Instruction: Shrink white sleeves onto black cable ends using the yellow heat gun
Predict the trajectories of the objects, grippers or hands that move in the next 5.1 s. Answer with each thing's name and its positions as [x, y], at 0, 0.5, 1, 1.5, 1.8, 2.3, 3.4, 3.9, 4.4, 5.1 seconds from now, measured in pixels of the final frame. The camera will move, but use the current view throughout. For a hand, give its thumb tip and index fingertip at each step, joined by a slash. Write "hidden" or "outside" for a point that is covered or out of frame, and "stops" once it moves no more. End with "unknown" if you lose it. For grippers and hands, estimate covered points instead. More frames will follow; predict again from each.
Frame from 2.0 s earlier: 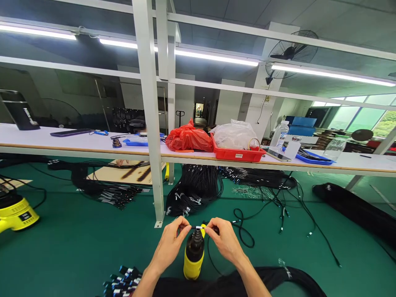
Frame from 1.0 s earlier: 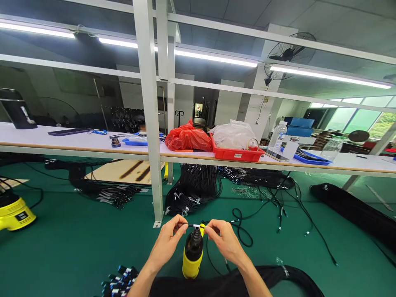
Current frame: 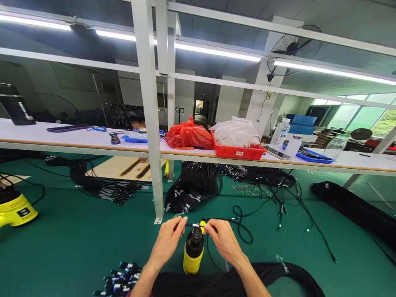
black cable with white sleeve: [196, 225] [197, 224] [197, 226] [199, 225] [198, 226] [196, 227] [196, 219] [197, 217] [197, 216] [218, 231]
left hand: [188, 217]/[182, 235] [190, 218]/[185, 233] [190, 223]/[188, 230] [190, 222]/[189, 226] [190, 220]/[185, 235] [186, 221]/[181, 241] [186, 225]/[187, 233] unknown

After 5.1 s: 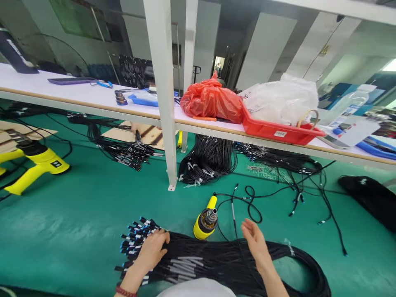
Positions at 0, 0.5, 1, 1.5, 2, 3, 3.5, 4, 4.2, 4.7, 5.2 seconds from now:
black cable with white sleeve: hidden [191, 240] [187, 249] [222, 248] [217, 235] [216, 212] stops
left hand: [163, 246]/[168, 243] [164, 239]/[165, 244] [137, 244]/[132, 250] [213, 263]/[215, 264] [211, 239]/[211, 241] [209, 208]/[202, 218] [208, 209]/[204, 214] [207, 206]/[200, 219] [207, 206]/[200, 217] [206, 207]/[203, 214] [206, 207]/[204, 213]
right hand: [243, 225]/[244, 220] [229, 259]/[224, 250] [246, 256]/[239, 248] [232, 268]/[221, 252] [229, 236]/[230, 245] [223, 212]/[228, 219] [224, 211]/[222, 217] stops

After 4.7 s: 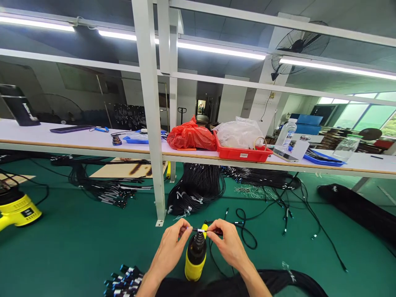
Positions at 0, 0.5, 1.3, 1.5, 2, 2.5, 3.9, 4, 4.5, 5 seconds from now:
left hand: [192, 226]/[190, 236] [192, 227]/[191, 235] [192, 226]/[189, 237] [192, 224]/[186, 241] [194, 226]/[189, 241] [193, 227]/[192, 232] [191, 223]/[180, 243] [191, 223]/[179, 243] [192, 223]/[186, 238] [191, 224]/[186, 240]
right hand: [210, 231]/[208, 235] [210, 231]/[210, 237] [210, 230]/[212, 241] [209, 230]/[211, 244] [210, 231]/[212, 240] [210, 229]/[210, 235] [210, 230]/[212, 244] stops

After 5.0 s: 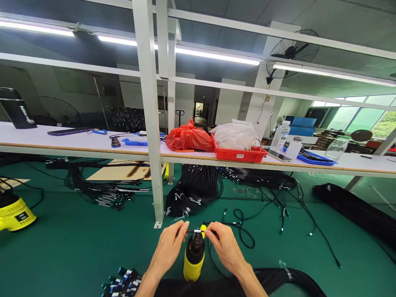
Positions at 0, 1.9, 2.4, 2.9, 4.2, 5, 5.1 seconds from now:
black cable with white sleeve: [197, 231] [214, 260] stops
left hand: [189, 223]/[185, 239] outside/[157, 285] unknown
right hand: [206, 229]/[209, 241] [259, 254]/[261, 252] [231, 261]/[227, 260] [215, 275]/[205, 258] [206, 228]/[212, 233] [207, 228]/[207, 236] [208, 229]/[206, 236]

